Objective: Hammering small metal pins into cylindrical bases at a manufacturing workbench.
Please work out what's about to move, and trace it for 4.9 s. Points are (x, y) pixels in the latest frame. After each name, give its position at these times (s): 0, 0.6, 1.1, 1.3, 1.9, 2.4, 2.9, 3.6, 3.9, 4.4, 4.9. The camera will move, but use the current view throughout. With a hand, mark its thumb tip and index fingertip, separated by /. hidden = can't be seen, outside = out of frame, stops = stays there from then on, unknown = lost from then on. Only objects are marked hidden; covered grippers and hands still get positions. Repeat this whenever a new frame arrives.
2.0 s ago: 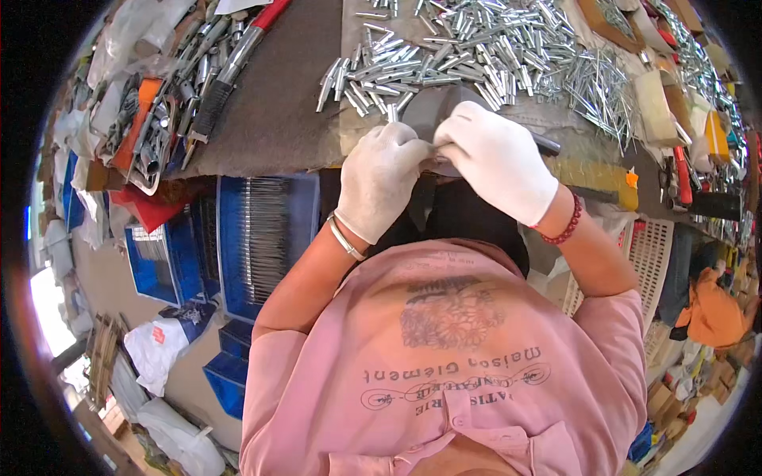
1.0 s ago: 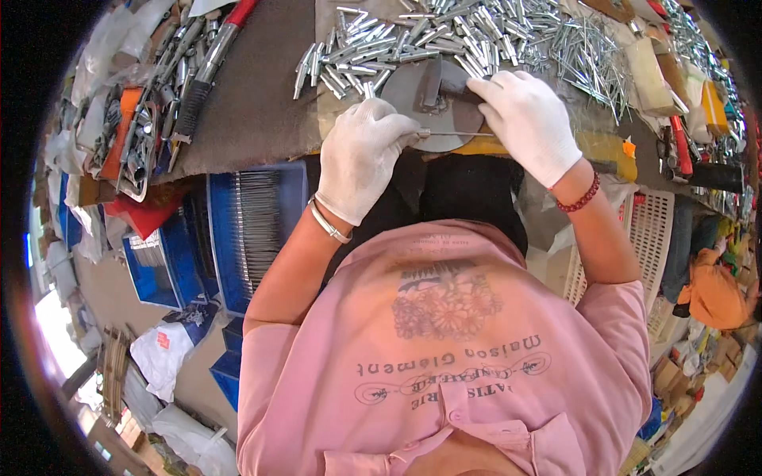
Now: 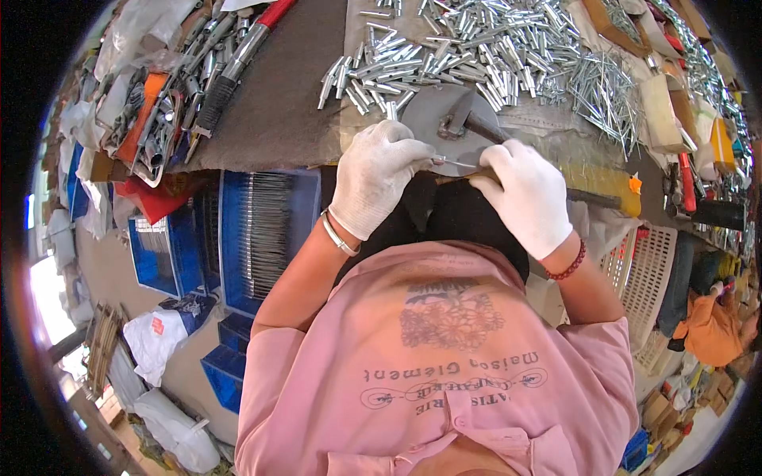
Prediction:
metal cylinder with pin attached: (443, 161) (420, 169) (292, 216) (255, 275) hidden hidden hidden hidden hidden hidden hidden
silver cylindrical base: hidden hidden hidden hidden hidden hidden (392, 127) (433, 149) (428, 150) (435, 147) (434, 153)
thin metal pin: hidden hidden hidden hidden hidden hidden (583, 117) (546, 110) (465, 157) (461, 152) (456, 155)
left hand: (425, 163)/(426, 155) (421, 186)/(403, 148) (292, 221)/(280, 211) (257, 274)/(249, 273) (250, 276)/(251, 277) (362, 138)/(347, 104) (391, 139)/(392, 119) (429, 153)/(428, 147) (423, 159)/(425, 146) (422, 150)/(422, 141) (419, 158)/(428, 147)
right hand: (479, 177)/(490, 170) (436, 229)/(431, 219) (424, 210)/(404, 188) (425, 211)/(409, 195) (424, 215)/(410, 204) (427, 226)/(416, 215) (592, 130)/(594, 126) (542, 124)/(544, 107) (487, 158)/(484, 152) (483, 157)/(484, 157) (478, 159)/(473, 157)

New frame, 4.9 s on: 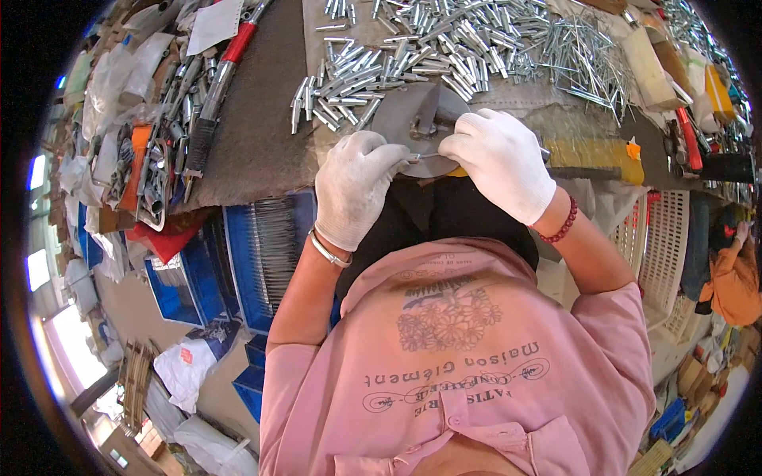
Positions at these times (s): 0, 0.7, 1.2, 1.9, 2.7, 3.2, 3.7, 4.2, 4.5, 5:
hammer with dark handle: (448, 117) (448, 117) (448, 117) (448, 117) (448, 117) (461, 128) (448, 149) (465, 118) stops
silver cylindrical base: (411, 157) (406, 159) (411, 157) (408, 158) (407, 154) (412, 154) (409, 154) (410, 159) (410, 154) (346, 174)
thin metal pin: (433, 155) (443, 155) (436, 154) hidden hidden (449, 150) (441, 155) (443, 161) (434, 188) (380, 216)
left hand: (397, 164)/(402, 153) (394, 168)/(397, 156) (393, 166)/(401, 155) (399, 167)/(402, 157) (398, 164)/(401, 156) (393, 162)/(401, 153) (397, 160)/(404, 150) (402, 167)/(401, 153) (393, 178)/(386, 144) (363, 195)/(335, 164)
right hand: (457, 154)/(451, 153) (520, 85)/(520, 83) (454, 140)/(456, 137) (427, 154)/(427, 150) (424, 156)/(422, 149) (489, 152)/(468, 115) (491, 175)/(454, 157) (461, 170)/(472, 164) (445, 211)/(439, 203) (426, 218)/(406, 185)

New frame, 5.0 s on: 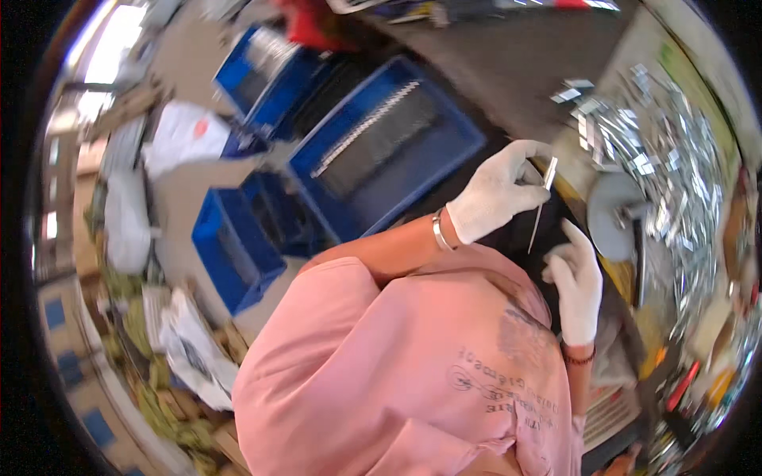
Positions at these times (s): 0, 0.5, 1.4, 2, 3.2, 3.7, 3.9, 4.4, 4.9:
silver cylindrical base: (550, 173) (321, 159) hidden hidden hidden hidden hidden hidden hidden
thin metal pin: (536, 224) (333, 183) hidden hidden hidden hidden hidden hidden hidden
silver cylindrical base: (564, 96) (564, 96) (564, 96) (595, 196) (598, 215) stops
thin metal pin: hidden hidden hidden (688, 282) (603, 231) (604, 236) (605, 238) (609, 239) hidden
left hand: (547, 200)/(546, 155) (322, 162)/(309, 151) (540, 84)/(543, 63) (580, 186)/(598, 180) (587, 211)/(594, 205) (579, 211)/(588, 207) stops
right hand: (554, 260)/(562, 224) (554, 248)/(551, 224) (546, 259)/(542, 243) (674, 294)/(672, 294) (613, 249)/(613, 247) (655, 256)/(656, 252) (661, 256)/(662, 253) (633, 244)/(638, 243) (602, 227)/(606, 227)

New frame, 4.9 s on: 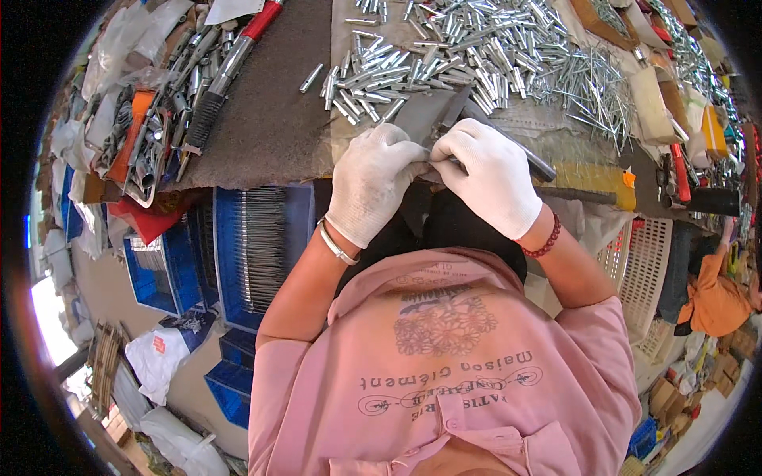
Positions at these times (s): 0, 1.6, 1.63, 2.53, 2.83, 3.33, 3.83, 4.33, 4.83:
silver cylindrical base: (426, 163) (426, 166) (426, 167) (259, 234) (249, 298) hidden hidden hidden hidden
thin metal pin: hidden (452, 178) (451, 182) (290, 254) (270, 305) hidden hidden hidden hidden
silver cylindrical base: hidden hidden hidden hidden hidden hidden hidden (344, 122) (425, 167)
left hand: (420, 167)/(419, 158) (419, 173)/(421, 160) (418, 172)/(420, 158) (270, 249)/(253, 236) (248, 300)/(241, 298) (247, 298)/(250, 300) (230, 190)/(227, 185) (339, 128)/(332, 121) (424, 173)/(420, 162)
right hand: (443, 160)/(443, 158) (473, 197)/(480, 187) (469, 203)/(473, 192) (433, 219)/(412, 188) (427, 218)/(406, 192) (432, 221)/(413, 197) (425, 235)/(410, 215) (501, 212)/(492, 190) (575, 126)/(577, 126)

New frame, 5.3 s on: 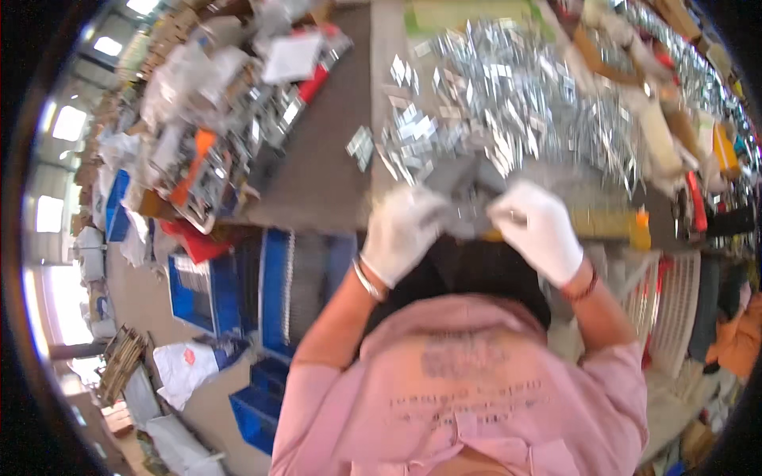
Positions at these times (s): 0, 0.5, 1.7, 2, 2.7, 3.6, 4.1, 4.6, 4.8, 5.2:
hammer with dark handle: (488, 184) (488, 184) (488, 184) (488, 184) (488, 184) (497, 195) (497, 190) (502, 198) stops
silver cylindrical base: (445, 211) (452, 219) (446, 217) (456, 229) (456, 220) (453, 220) (452, 210) (452, 231) (450, 219) (447, 224)
thin metal pin: (548, 183) (474, 222) (469, 220) (479, 229) hidden (483, 225) (482, 213) (474, 240) (469, 242) (458, 257)
left hand: (444, 218)/(444, 210) (443, 229)/(444, 219) (440, 228)/(443, 223) (450, 234)/(449, 231) (448, 231)/(445, 226) (448, 225)/(447, 220) (440, 221)/(441, 218) (445, 235)/(446, 226) (436, 223)/(439, 208) (436, 243)/(427, 211)
right hand: (501, 217)/(496, 213) (495, 223)/(495, 223) (544, 153)/(547, 155) (544, 175)/(545, 175) (471, 217)/(472, 217) (513, 213)/(507, 189) (515, 218)/(500, 191) (489, 252)/(496, 248) (481, 260)/(480, 250) (461, 281)/(456, 269)

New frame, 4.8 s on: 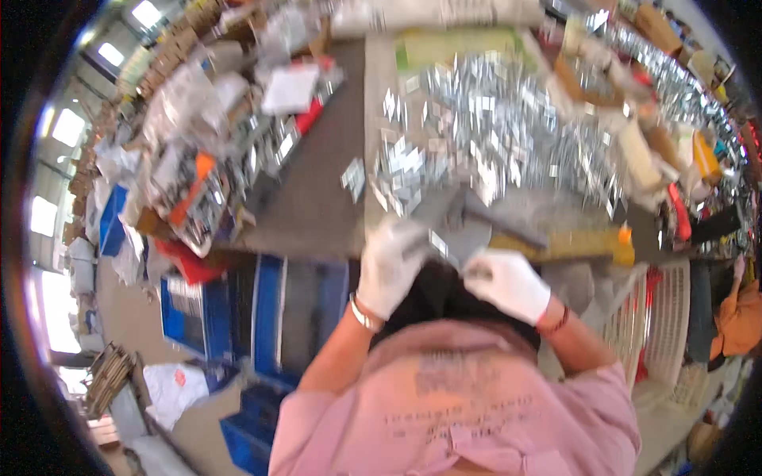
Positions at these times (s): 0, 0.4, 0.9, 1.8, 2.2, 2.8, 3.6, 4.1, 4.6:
silver cylindrical base: (437, 244) (434, 250) (317, 296) hidden hidden hidden hidden hidden hidden
thin metal pin: (456, 265) (446, 281) (346, 324) hidden hidden hidden hidden hidden hidden
left hand: (424, 248)/(426, 234) (424, 268)/(415, 238) (327, 311)/(314, 297) (266, 364)/(267, 363) (238, 316)/(238, 315) (410, 218)/(408, 205) (408, 224)/(411, 210) stops
right hand: (467, 282)/(467, 273) (449, 303)/(444, 292) (442, 298)/(427, 279) (450, 301)/(438, 291) (437, 308)/(426, 299) (575, 228)/(571, 220) (563, 233)/(562, 221) stops

